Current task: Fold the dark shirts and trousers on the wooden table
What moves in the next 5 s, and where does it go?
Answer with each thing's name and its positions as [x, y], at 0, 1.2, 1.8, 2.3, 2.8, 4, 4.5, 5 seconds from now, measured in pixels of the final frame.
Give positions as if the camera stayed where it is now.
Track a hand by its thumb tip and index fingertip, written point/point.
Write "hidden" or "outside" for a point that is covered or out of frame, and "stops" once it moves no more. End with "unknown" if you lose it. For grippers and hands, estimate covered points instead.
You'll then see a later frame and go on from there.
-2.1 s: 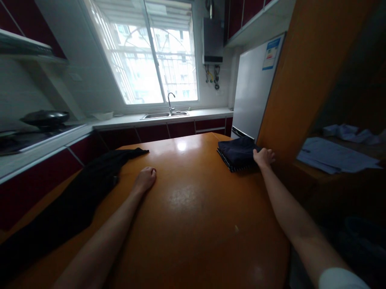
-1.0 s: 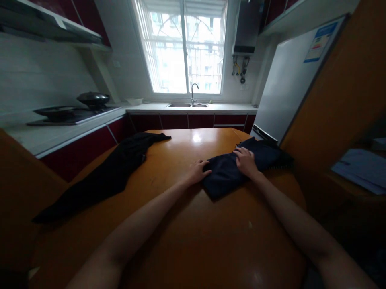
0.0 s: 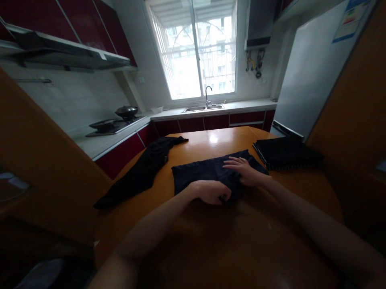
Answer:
navy blue garment: [214, 172] [218, 216] [219, 228] [190, 147] [165, 116] hidden [148, 154] [160, 148]
left hand: [216, 204]/[223, 205] [210, 171]/[219, 165] [217, 182]/[226, 176] [170, 94]/[173, 89] [117, 124]/[125, 120] unknown
right hand: [240, 178]/[224, 170] [232, 188]/[230, 187] [226, 175]/[230, 184] [234, 163]/[230, 170] [222, 178]/[220, 189] [214, 192]/[215, 199] stops

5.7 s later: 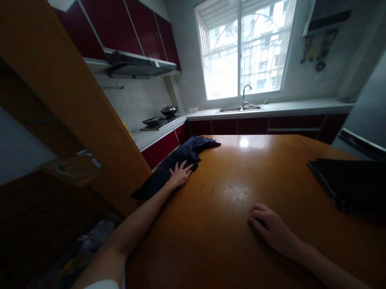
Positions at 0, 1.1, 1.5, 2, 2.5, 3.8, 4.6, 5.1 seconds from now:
black garment: [353, 183] [353, 183] [353, 183] [369, 177] [368, 179] [270, 224] [281, 241] [277, 245]
left hand: [191, 171]/[193, 164] [181, 171]/[176, 166] [192, 172]/[190, 165] [196, 172]/[198, 166] [210, 181]/[211, 178] [206, 170]/[208, 172] [225, 201]/[231, 199] [222, 190]/[223, 187]
right hand: [250, 218]/[251, 227] [310, 176]/[301, 174] [363, 178]/[360, 175] [354, 196]/[353, 185] [306, 174]/[306, 180] [298, 189]/[297, 189] [286, 210]/[273, 198] [271, 198]/[278, 207]

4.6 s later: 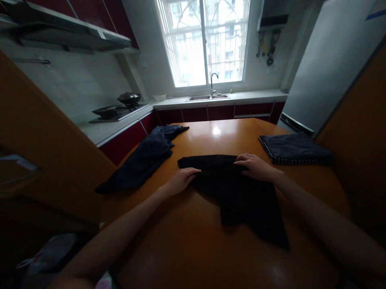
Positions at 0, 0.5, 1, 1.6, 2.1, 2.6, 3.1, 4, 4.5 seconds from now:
black garment: [238, 193] [235, 196] [236, 198] [178, 89] [142, 147] [144, 153] stops
gray-purple shirt with white piping: [294, 146] [294, 146] [294, 146] [294, 146] [294, 146] [294, 146] [294, 146] [287, 142] [287, 142]
left hand: [196, 175]/[202, 173] [193, 167]/[194, 166] [205, 165]/[215, 163] [129, 35]/[140, 32] [107, 156]/[114, 154] [128, 168]/[126, 165] [202, 159]/[204, 159] stops
right hand: [242, 172]/[234, 166] [232, 165]/[237, 172] [231, 167]/[234, 175] [242, 152]/[240, 163] [230, 167]/[233, 174] [230, 169]/[233, 175] [240, 158]/[239, 161] [302, 149]/[311, 147] [312, 145]/[309, 144]

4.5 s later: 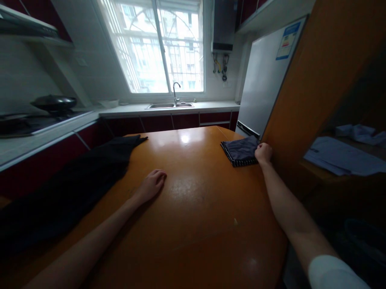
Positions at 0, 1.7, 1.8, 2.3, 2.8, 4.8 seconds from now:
gray-purple shirt with white piping: [242, 148] [192, 180] [191, 181] [189, 187] [187, 183] [81, 96]
left hand: [165, 177]/[167, 177] [161, 207]/[169, 190] [177, 211]/[184, 190] [154, 153]/[154, 158] [172, 178]/[173, 171] [25, 78]/[31, 74]
right hand: [260, 148]/[258, 147] [222, 175]/[219, 176] [220, 174]/[219, 177] [204, 156]/[204, 159] [195, 168]/[195, 167] unknown

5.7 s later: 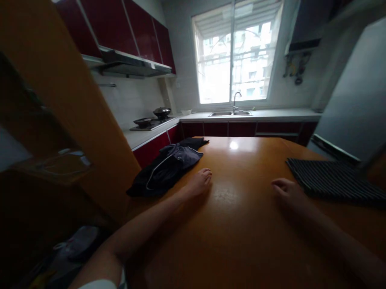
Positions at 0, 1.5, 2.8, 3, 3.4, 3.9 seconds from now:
black and white striped shirt: [332, 178] [269, 199] [260, 189] [260, 190] [261, 188] [273, 192]
left hand: [210, 177]/[213, 177] [247, 199]/[252, 195] [226, 151]/[227, 144] [250, 180]/[249, 174] [244, 179]/[252, 179] [265, 234]/[273, 208]
right hand: [273, 185]/[271, 184] [354, 176]/[351, 171] [293, 153]/[291, 145] [275, 177]/[269, 170] [284, 188]/[278, 186] [292, 271]/[282, 262]

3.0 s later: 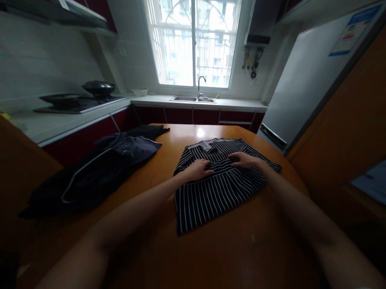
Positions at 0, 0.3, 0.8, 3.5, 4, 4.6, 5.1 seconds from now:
black and white striped shirt: [220, 178] [221, 177] [230, 181] hidden [131, 141] stops
left hand: [211, 171]/[211, 164] [205, 171]/[212, 170] [222, 221]/[230, 195] unknown
right hand: [232, 165]/[228, 158] [239, 174]/[235, 173] [243, 249]/[235, 243] [229, 168]/[227, 173] [218, 178]/[217, 183] [219, 176]/[219, 170] [223, 181]/[225, 173]

